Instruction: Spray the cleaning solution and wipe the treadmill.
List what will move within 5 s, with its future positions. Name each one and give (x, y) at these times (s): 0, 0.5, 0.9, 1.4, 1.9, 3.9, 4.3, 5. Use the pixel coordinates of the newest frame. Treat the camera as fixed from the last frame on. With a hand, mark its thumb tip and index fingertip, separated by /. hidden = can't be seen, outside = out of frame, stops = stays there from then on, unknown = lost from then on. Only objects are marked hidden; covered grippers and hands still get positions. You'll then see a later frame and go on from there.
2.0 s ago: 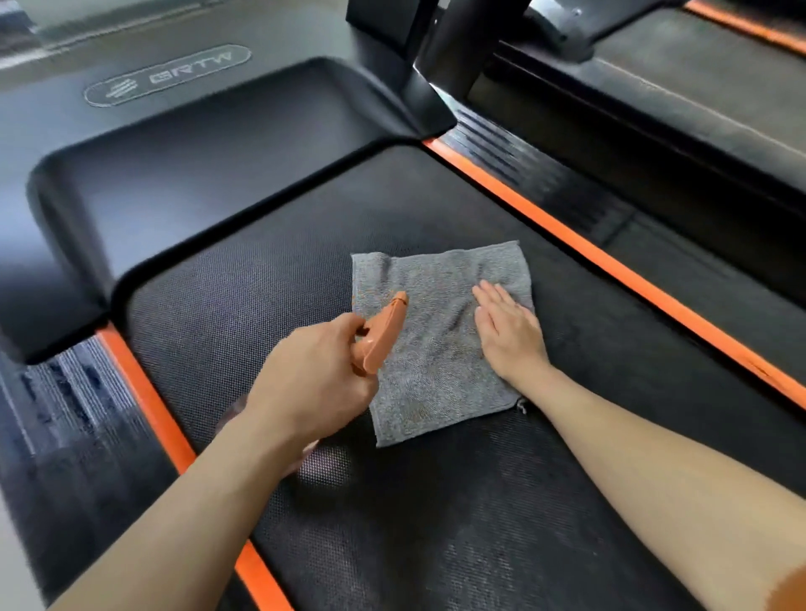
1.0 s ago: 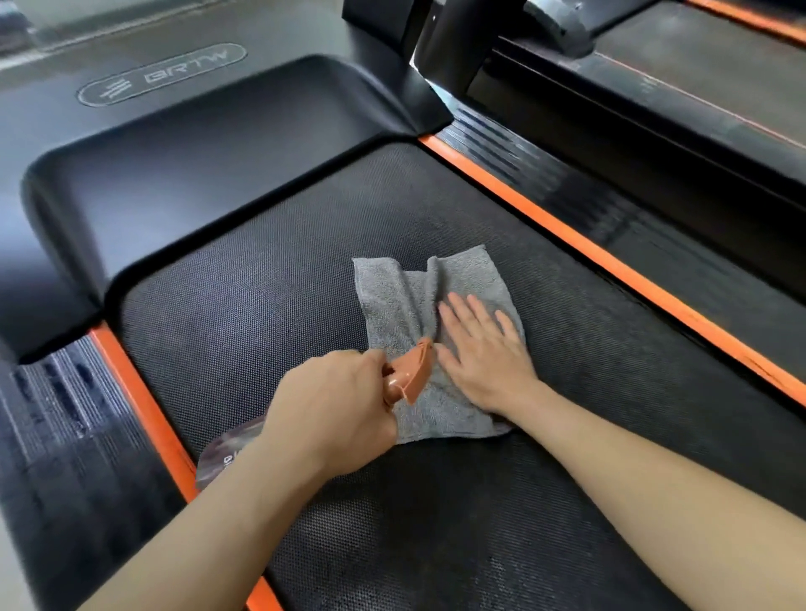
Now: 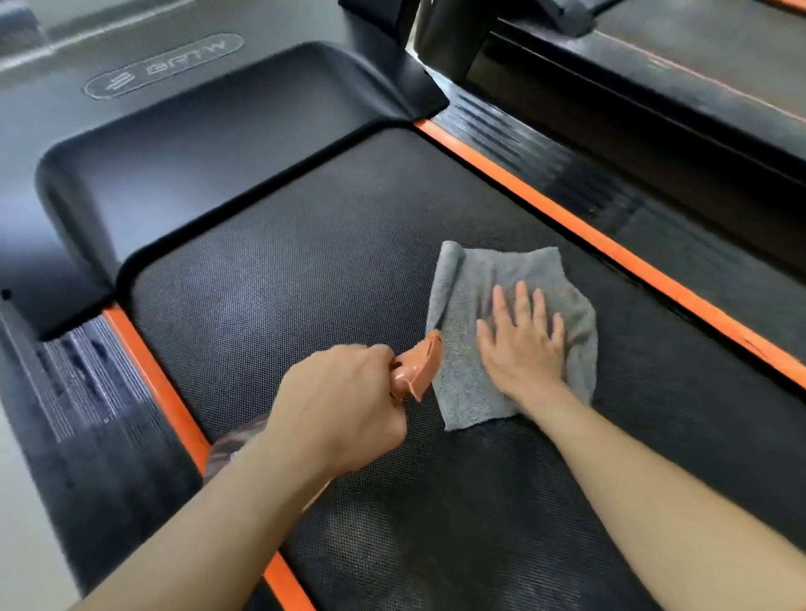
clear spray bottle with orange trigger: (325, 409) (262, 410) (194, 365) (179, 370) (246, 386) (209, 324) (236, 294) (240, 222)
gray cleaning cloth: (510, 330) (445, 294) (344, 324) (399, 261) (446, 283) (373, 254) (396, 233) (402, 176)
left hand: (396, 386)/(386, 375) (336, 387)/(328, 378) (255, 338)/(245, 335) (241, 343)/(237, 336) (278, 349)/(264, 337) (240, 306)/(223, 257) (252, 279)/(254, 249) (266, 212)/(255, 176)
right hand: (481, 319)/(499, 287) (423, 273)/(446, 245) (297, 308)/(297, 271) (373, 262)/(390, 232) (447, 238)/(442, 225) (340, 233)/(345, 211) (373, 208)/(380, 184) (374, 149)/(397, 133)

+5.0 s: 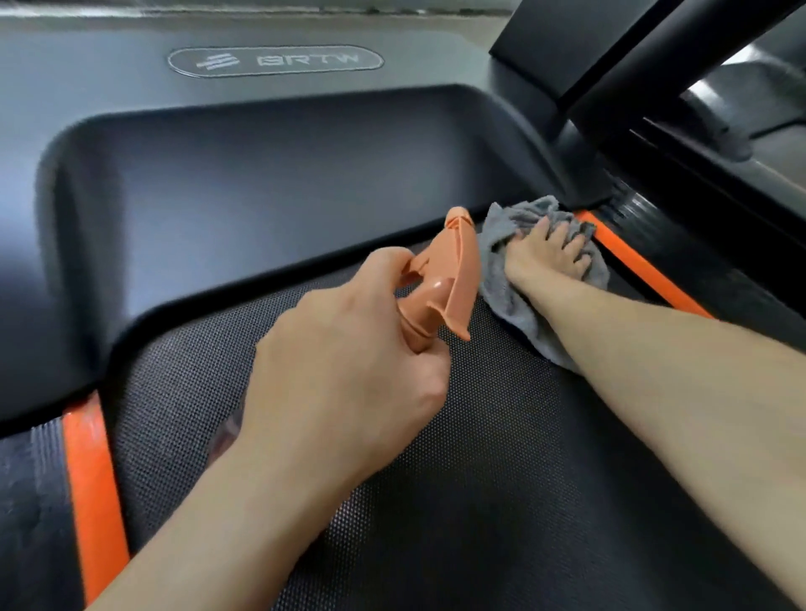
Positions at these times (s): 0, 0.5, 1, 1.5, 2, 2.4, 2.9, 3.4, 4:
clear spray bottle with orange trigger: (384, 334) (390, 376) (406, 435) (458, 608) outside hidden hidden hidden outside
gray cleaning cloth: (539, 271) (532, 278) (639, 403) (693, 492) (782, 590) outside outside outside outside
left hand: (443, 332)/(431, 259) (490, 338)/(467, 305) (484, 457)/(487, 403) outside/(546, 544) outside outside unknown
right hand: (516, 231)/(543, 216) (530, 248)/(551, 225) (653, 357)/(682, 331) (700, 421)/(707, 376) (804, 544)/(802, 482) outside outside outside outside

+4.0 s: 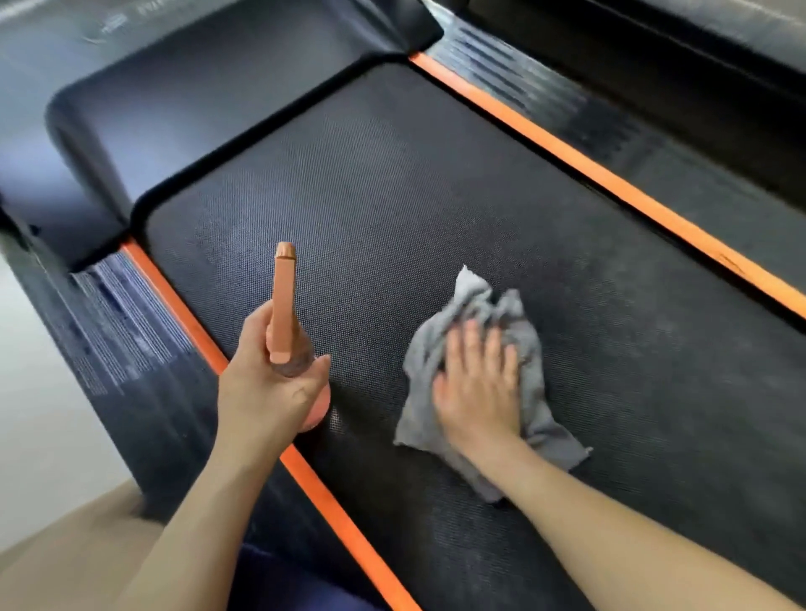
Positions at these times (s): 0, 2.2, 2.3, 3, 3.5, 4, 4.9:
clear spray bottle with orange trigger: (292, 359) (162, 285) (170, 288) (182, 208) (202, 216) (193, 231) (196, 281)
gray cleaning cloth: (479, 384) (259, 242) (303, 210) (284, 204) (280, 250) (310, 292) (416, 292)
left hand: (329, 355)/(301, 305) (156, 297)/(141, 263) (158, 305)/(142, 271) (175, 209)/(129, 187) (200, 265)/(164, 215) (224, 247)/(178, 232) (417, 351)/(402, 316)
right hand: (433, 374)/(452, 341) (233, 215)/(231, 182) (287, 176)/(299, 143) (243, 178)/(242, 157) (236, 263)/(243, 238) (272, 305)/(284, 269) (441, 270)/(438, 231)

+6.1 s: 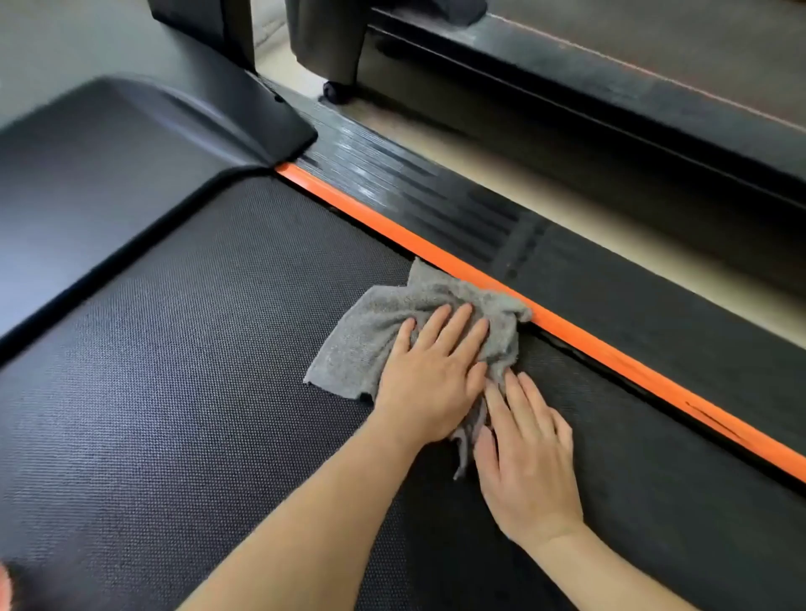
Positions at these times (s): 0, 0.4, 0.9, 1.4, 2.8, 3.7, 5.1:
gray cleaning cloth: (422, 346) (331, 287) (353, 322) (351, 316) outside outside (546, 491)
left hand: (473, 358)/(469, 320) (385, 294)/(371, 258) (382, 323)/(372, 282) (406, 345)/(398, 305) outside outside outside
right hand: (487, 428)/(488, 384) (473, 427)/(473, 386) (478, 432)/(478, 387) (480, 429)/(480, 383) outside outside/(402, 580) (520, 488)/(550, 425)

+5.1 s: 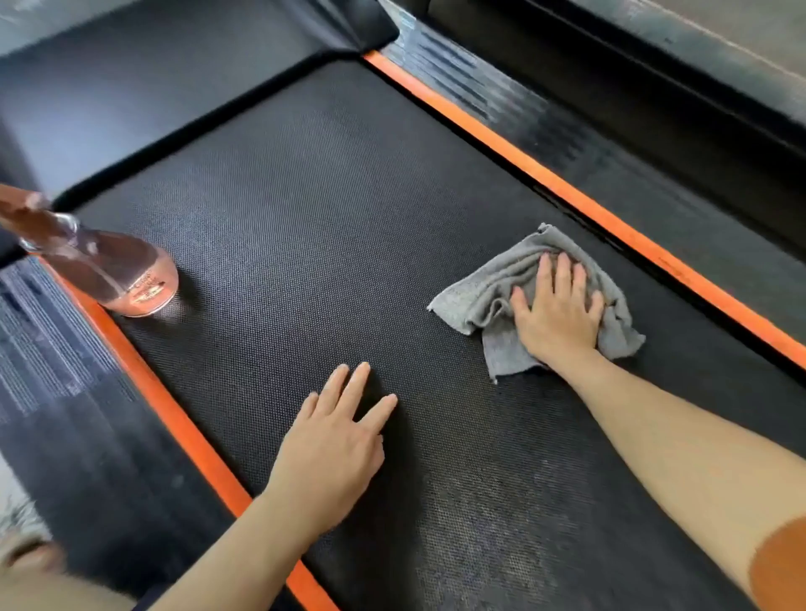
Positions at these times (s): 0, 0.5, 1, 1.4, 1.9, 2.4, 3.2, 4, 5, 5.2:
clear spray bottle with orange trigger: (91, 261) (91, 261) (91, 261) (91, 261) (91, 261) (82, 243) (37, 212) (97, 270) stops
gray cleaning cloth: (535, 302) (409, 270) (431, 354) (288, 381) (243, 354) (132, 378) (225, 257) (204, 277) (455, 178) (429, 376)
left hand: (374, 446)/(375, 407) (406, 447)/(403, 360) (337, 398)/(340, 341) (201, 420)/(217, 412) (110, 344)/(86, 314) (97, 222)/(75, 225) (62, 195)/(40, 193) (238, 333)/(223, 298) (302, 211)/(323, 187) (387, 417)/(375, 404)
right hand: (517, 292)/(546, 260) (374, 287)/(378, 254) (399, 368)/(414, 337) (245, 443)/(243, 406) (189, 377)/(195, 345) (82, 423)/(93, 430) (233, 267)/(234, 242) (210, 261)/(194, 257) (587, 117)/(567, 72) (561, 353)/(554, 312)

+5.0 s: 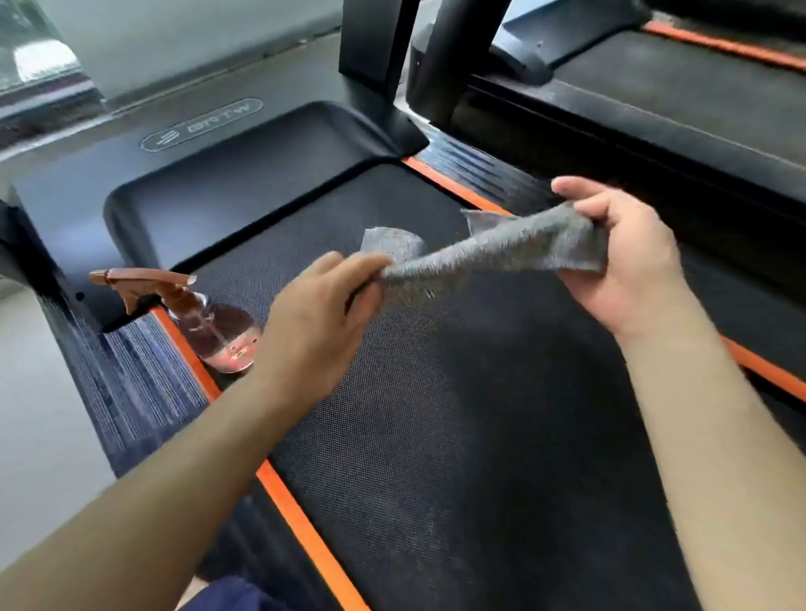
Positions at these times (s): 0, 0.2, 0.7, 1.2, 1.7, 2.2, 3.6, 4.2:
clear spray bottle with orange trigger: (204, 322) (204, 322) (204, 322) (204, 322) (208, 319) (357, 337) (445, 374) (442, 377)
gray cleaning cloth: (479, 252) (464, 407) (454, 427) (414, 417) (435, 405) (543, 389) (550, 350) (551, 351)
left hand: (376, 275)/(388, 260) (431, 437)/(418, 434) (391, 419)/(389, 405) (313, 411)/(305, 391) (256, 317)/(199, 308) (371, 368)/(370, 340) (480, 380)/(502, 352) (477, 381)/(496, 353)
right hand: (570, 210)/(551, 184) (581, 395)/(572, 360) (443, 387)/(442, 353) (357, 417)/(360, 383) (373, 401)/(384, 377) (508, 366)/(526, 339) (537, 318)/(547, 291) (537, 318)/(549, 291)

